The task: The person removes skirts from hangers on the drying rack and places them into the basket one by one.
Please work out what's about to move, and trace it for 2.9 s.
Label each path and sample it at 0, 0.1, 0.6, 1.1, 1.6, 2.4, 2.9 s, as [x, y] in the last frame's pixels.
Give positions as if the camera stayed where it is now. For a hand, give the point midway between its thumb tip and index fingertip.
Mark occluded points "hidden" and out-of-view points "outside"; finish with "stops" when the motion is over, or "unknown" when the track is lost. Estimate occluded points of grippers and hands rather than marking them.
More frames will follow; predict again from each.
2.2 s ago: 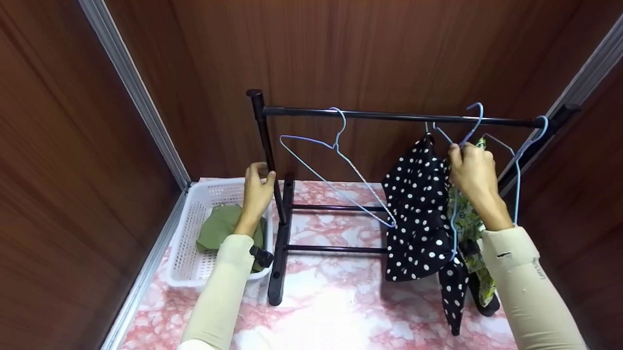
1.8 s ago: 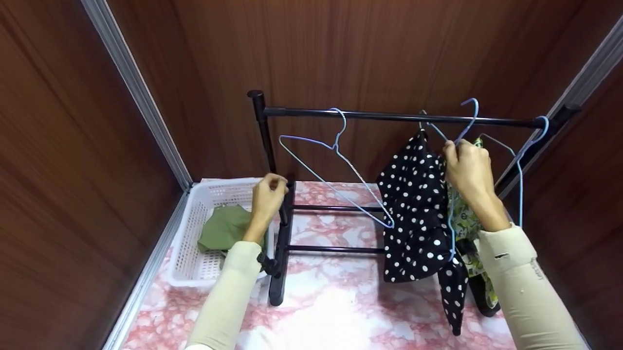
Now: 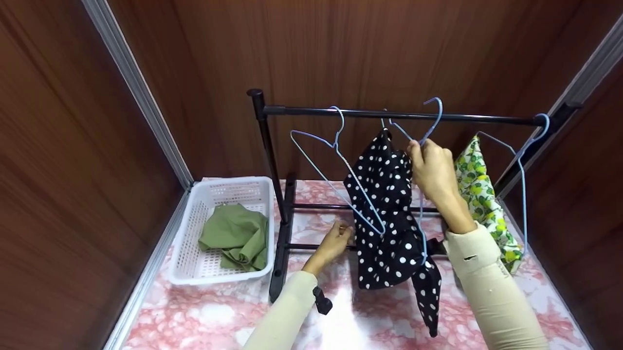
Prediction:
black polka-dot skirt: [387, 219] [385, 218] [380, 213] [375, 218] [363, 214] [355, 214] [356, 214]
blue wire hanger: [422, 143] [421, 142] [422, 142] [418, 146] [418, 150] [418, 158] [421, 160]
left hand: [356, 225] [358, 224] [358, 220] [350, 216] [329, 205] [316, 204] [310, 199]
right hand: [416, 143] [416, 143] [415, 141] [412, 146] [414, 155] [415, 161] [418, 164]

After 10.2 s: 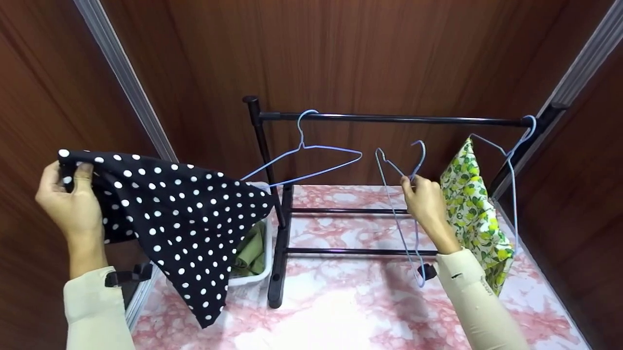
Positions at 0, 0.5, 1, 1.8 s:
black polka-dot skirt: [180, 216] [168, 208] [164, 195] [169, 166]
blue wire hanger: [412, 178] [413, 177] [414, 174] [408, 164]
left hand: [92, 155] [86, 147] [90, 133] [103, 113]
right hand: [411, 182] [414, 180] [415, 178] [411, 169]

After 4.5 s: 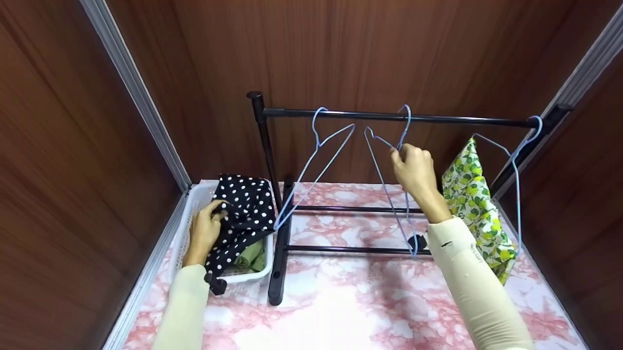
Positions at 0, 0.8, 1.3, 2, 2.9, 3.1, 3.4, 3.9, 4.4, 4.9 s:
black polka-dot skirt: [241, 216] [240, 219] [240, 219] [224, 203] stops
left hand: [228, 205] [232, 221] [231, 227] [238, 222] [249, 185] [256, 175] [263, 164] [269, 157] [276, 156] [280, 156]
right hand: [401, 153] [397, 157] [395, 160] [397, 161] [413, 154] [417, 152] [425, 149] [444, 149] [467, 150] [492, 149]

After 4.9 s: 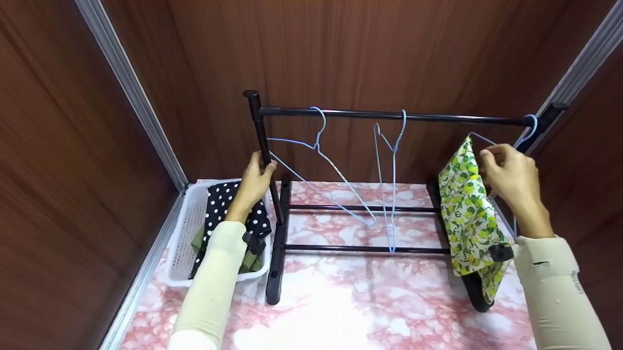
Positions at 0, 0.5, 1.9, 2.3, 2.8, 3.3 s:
blue wire hanger: [515, 147] [510, 150] [505, 156] [505, 156] [503, 154] [498, 152]
lemon-print skirt: [469, 216] [469, 215] [461, 216] stops
right hand: [488, 147] [506, 148] [503, 158] [501, 157] [504, 154] [498, 153]

